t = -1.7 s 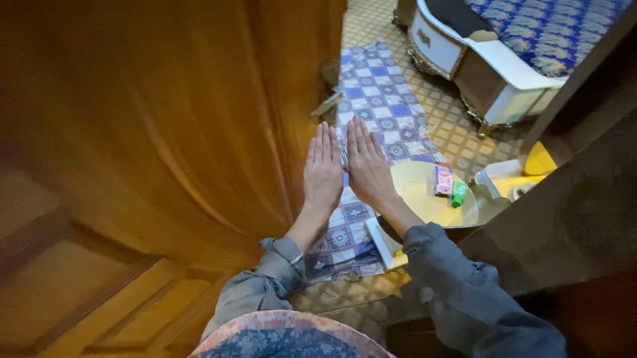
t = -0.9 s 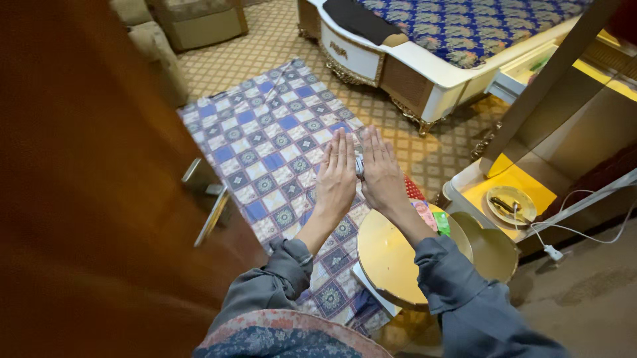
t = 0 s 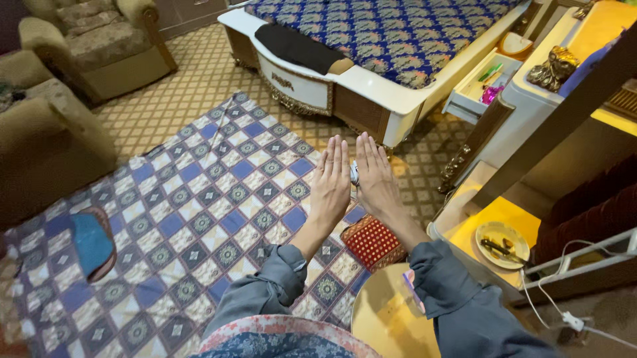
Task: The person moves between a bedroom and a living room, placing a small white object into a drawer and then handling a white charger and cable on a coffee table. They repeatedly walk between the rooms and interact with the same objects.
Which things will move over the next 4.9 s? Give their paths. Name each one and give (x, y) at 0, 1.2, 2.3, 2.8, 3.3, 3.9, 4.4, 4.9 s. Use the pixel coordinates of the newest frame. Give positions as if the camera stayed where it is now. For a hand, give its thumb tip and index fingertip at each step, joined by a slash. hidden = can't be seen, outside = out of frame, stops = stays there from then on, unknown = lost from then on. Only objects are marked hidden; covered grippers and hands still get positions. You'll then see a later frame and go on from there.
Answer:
small white coiled cable: (354, 173) (346, 57) (458, 5) (492, 13) (506, 31) (502, 50) (488, 71) (482, 80)
left hand: (341, 174)/(340, 141) (348, 76)/(354, 52) (454, 30)/(466, 11) (484, 40)/(498, 19) (492, 57)/(507, 39) (487, 70)/(502, 57) (485, 87)/(484, 80) (473, 96)/(483, 90)
right hand: (367, 181)/(361, 137) (359, 85)/(365, 52) (463, 39)/(474, 11) (484, 47)/(496, 34) (494, 63)/(507, 49) (501, 69)/(497, 76) (493, 91)/(484, 96) (475, 99)/(477, 100)

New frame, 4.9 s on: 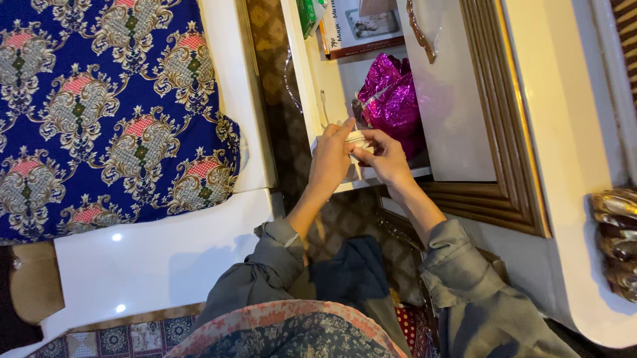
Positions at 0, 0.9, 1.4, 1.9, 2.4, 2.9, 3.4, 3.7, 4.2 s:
small white coiled cable: (356, 142) (345, 137) (342, 142) (343, 139) (353, 160) stops
left hand: (347, 147)/(353, 118) (344, 170)/(342, 141) (350, 179)/(343, 156) (353, 176)/(342, 145) (344, 164)/(345, 129) (335, 164)/(335, 108) (340, 185)/(351, 112) (380, 195)/(403, 115) (441, 285)/(506, 220)
right hand: (356, 150)/(356, 136) (349, 149)/(352, 136) (352, 155)/(354, 142) (356, 156)/(356, 141) (365, 163)/(357, 129) (360, 161)/(369, 110) (359, 181)/(393, 103) (393, 194)/(446, 104) (463, 284)/(602, 213)

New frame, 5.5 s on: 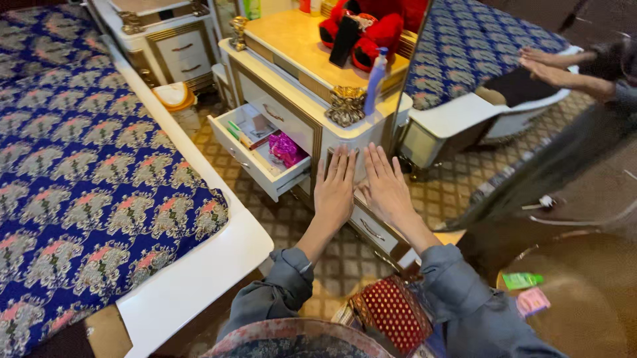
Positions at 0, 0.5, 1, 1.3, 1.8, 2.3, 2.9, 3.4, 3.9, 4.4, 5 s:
left hand: (352, 187)/(351, 151) (411, 232)/(422, 195) (543, 335)/(594, 310) outside outside outside outside outside outside outside outside
right hand: (362, 187)/(368, 150) (419, 234)/(445, 198) (573, 354)/outside outside outside outside outside outside outside outside outside

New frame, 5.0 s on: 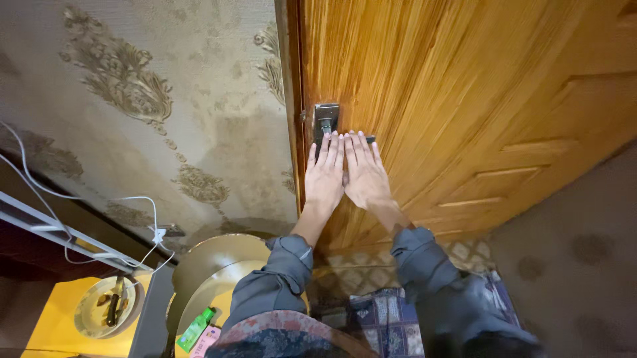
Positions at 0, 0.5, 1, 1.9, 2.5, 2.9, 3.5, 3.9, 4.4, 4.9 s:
wooden door: (438, 114) (459, 145) (468, 188) (515, 248) (593, 329) outside stops
left hand: (339, 170)/(339, 137) (357, 217)/(359, 179) (347, 288)/(371, 252) outside outside outside (530, 315)/(576, 292) (558, 252)/(593, 221) (531, 165)/(557, 135) (514, 109)/(535, 81)
right hand: (346, 173)/(349, 136) (359, 216)/(369, 175) (370, 289)/(415, 254) outside outside outside (543, 324)/(610, 315) (560, 256)/(620, 244) (539, 170)/(584, 152) (522, 109)/(557, 89)

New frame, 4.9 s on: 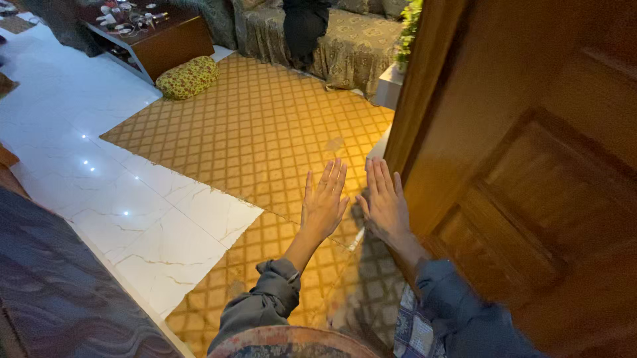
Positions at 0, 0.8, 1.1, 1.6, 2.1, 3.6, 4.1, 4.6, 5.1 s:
left hand: (349, 199)/(344, 164) (283, 111)/(273, 81) (259, 96)/(249, 69) (217, 79)/(207, 53) (195, 50)/(186, 26) (139, 16)/outside outside outside outside
right hand: (357, 197)/(370, 162) (285, 108)/(291, 78) (261, 93)/(267, 66) (221, 76)/(228, 54) (196, 44)/(202, 24) (142, 14)/outside outside outside outside

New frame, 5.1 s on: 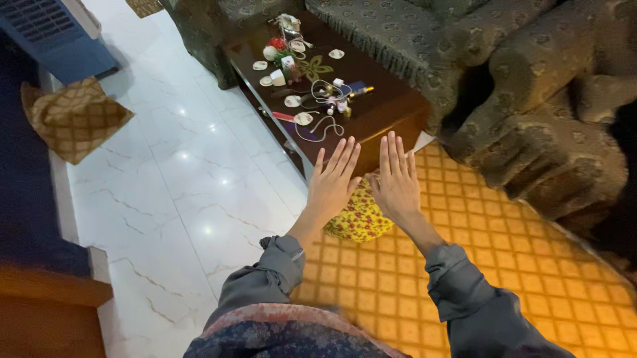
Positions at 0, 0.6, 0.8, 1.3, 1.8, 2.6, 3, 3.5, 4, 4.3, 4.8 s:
left hand: (359, 178)/(357, 145) (302, 138)/(298, 108) (292, 117)/(288, 88) (290, 68)/(287, 41) (289, 50)/(289, 24) (289, 47)/(295, 26) (305, 45)/(312, 25) (315, 58)/(324, 43) (325, 81)/(335, 69) (330, 91)/(341, 81) (335, 95)/(346, 87)
right hand: (367, 176)/(387, 138) (307, 135)/(320, 101) (299, 113)/(311, 79) (295, 69)/(305, 37) (292, 50)/(304, 23) (293, 37)/(309, 17) (310, 35)/(325, 15) (314, 51)/(329, 37) (326, 79)/(340, 70) (329, 91)/(344, 82) (332, 94)/(346, 86)

